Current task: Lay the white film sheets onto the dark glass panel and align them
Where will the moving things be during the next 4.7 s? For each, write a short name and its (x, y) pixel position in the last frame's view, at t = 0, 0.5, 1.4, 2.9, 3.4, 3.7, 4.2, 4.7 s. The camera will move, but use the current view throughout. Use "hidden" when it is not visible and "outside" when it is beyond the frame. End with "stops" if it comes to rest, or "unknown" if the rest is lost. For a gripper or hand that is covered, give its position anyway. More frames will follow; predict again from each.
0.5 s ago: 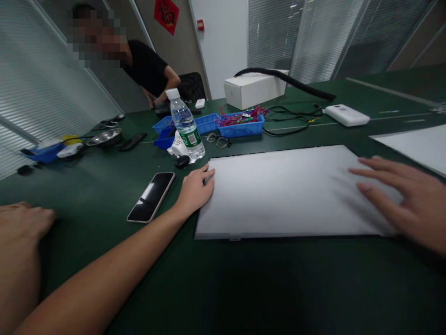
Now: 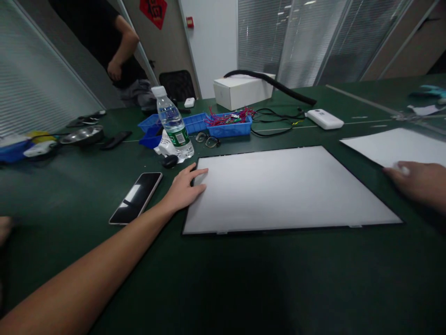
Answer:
opaque white film sheet: (385, 150) (393, 152) (307, 183) (277, 187) stops
translucent frosted film sheet: hidden (424, 152) (424, 152) (424, 152) (350, 175) (327, 182) (302, 189) (280, 186)

